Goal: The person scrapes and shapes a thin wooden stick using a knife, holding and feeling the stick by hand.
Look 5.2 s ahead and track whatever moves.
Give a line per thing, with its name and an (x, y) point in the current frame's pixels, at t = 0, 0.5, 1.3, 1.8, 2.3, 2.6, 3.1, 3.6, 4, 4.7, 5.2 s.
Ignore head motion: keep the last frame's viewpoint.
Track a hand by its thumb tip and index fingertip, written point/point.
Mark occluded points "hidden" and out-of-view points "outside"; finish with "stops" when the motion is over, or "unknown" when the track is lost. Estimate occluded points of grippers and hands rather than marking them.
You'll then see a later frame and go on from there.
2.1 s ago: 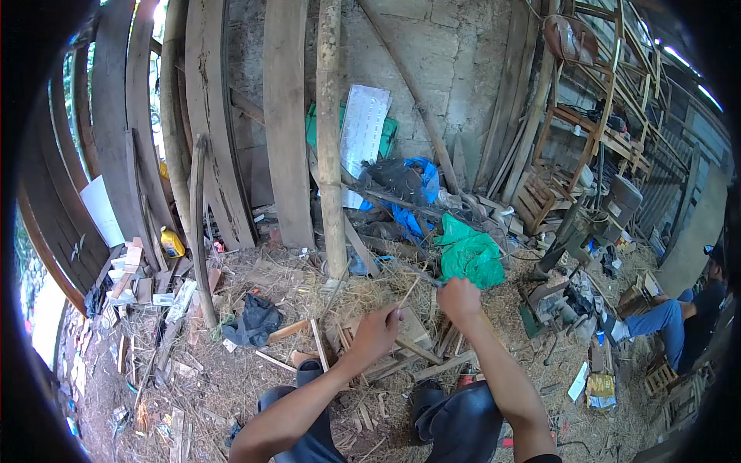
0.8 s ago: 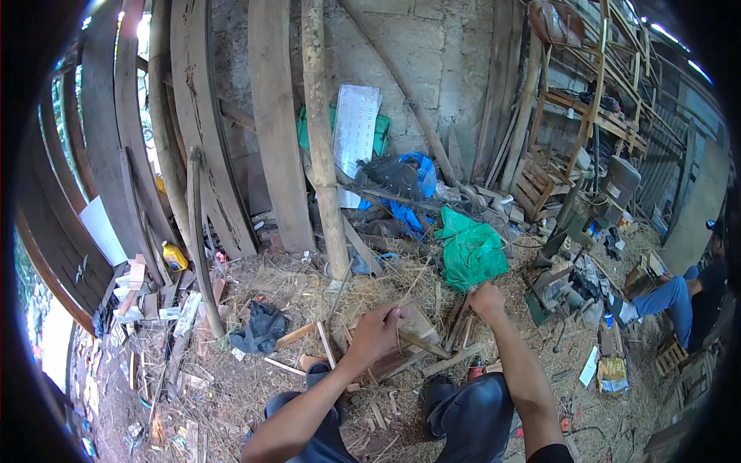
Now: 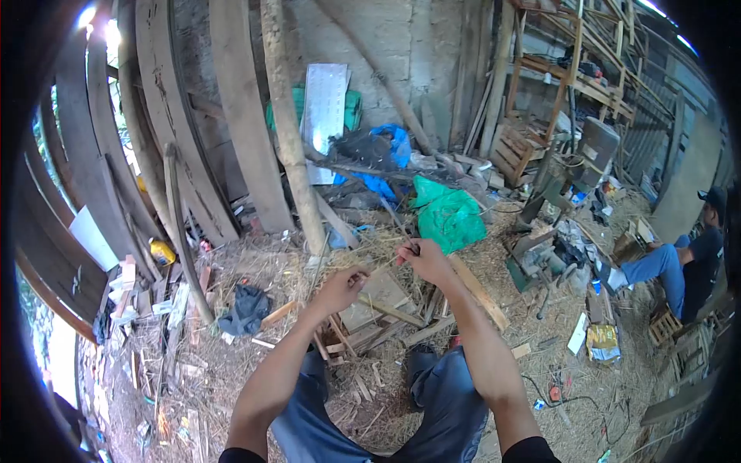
thin wooden stick: (380, 267) (361, 252) (349, 267) (375, 267) (367, 258) (350, 269) (352, 266) (343, 268) (356, 263) (358, 267) (363, 266)
knife with dark handle: (411, 243) (417, 225) (362, 260) (387, 259) (369, 262) (431, 244) (368, 264) (408, 253) (367, 274) (400, 258) (400, 259)
left hand: (365, 281)/(367, 273) (358, 260)/(362, 261) (351, 264)/(354, 261) (369, 274)/(374, 277) (363, 268)/(371, 276) (347, 272)/(356, 281) (347, 268)/(351, 270) (339, 271)/(343, 276) (345, 272)/(351, 276) (352, 274)/(356, 281) (357, 274)/(361, 282)
right hand: (401, 251)/(402, 252) (420, 224)/(418, 228) (362, 255)/(360, 258) (388, 255)/(384, 263) (371, 259)/(371, 267) (427, 232)/(421, 233) (365, 259)/(360, 256) (404, 233)/(398, 243) (361, 269)/(368, 277) (391, 241)/(396, 251) (386, 246)/(393, 255)

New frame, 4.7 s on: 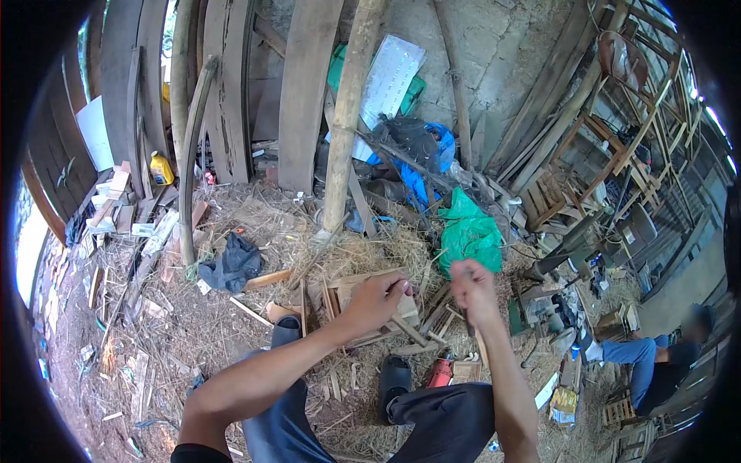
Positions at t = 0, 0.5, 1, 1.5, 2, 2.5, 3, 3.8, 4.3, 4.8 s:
thin wooden stick: (415, 279) (420, 278) (418, 289) (418, 276) (408, 272) (418, 275) (410, 288) (413, 290) (404, 290) (411, 300)
knife with dark handle: (462, 284) (459, 283) (468, 288) (432, 283) (455, 276) (434, 278) (447, 277) (436, 280) (460, 270) (456, 274)
left hand: (406, 285)/(405, 292) (411, 286)/(410, 296) (405, 291)/(405, 302) (411, 284)/(409, 294) (399, 281)/(400, 289) (412, 283)/(413, 292) (411, 288)/(415, 298) (414, 290)/(416, 301) (408, 286)/(411, 297) (418, 293)/(419, 306)
right hand: (459, 262)/(460, 274) (450, 264)/(451, 276) (455, 265)/(457, 279) (428, 278)/(433, 289) (453, 270)/(456, 280) (433, 274)/(438, 279) (439, 274)/(444, 281) (435, 276)/(443, 285) (458, 265)/(461, 264) (452, 267)/(462, 238)

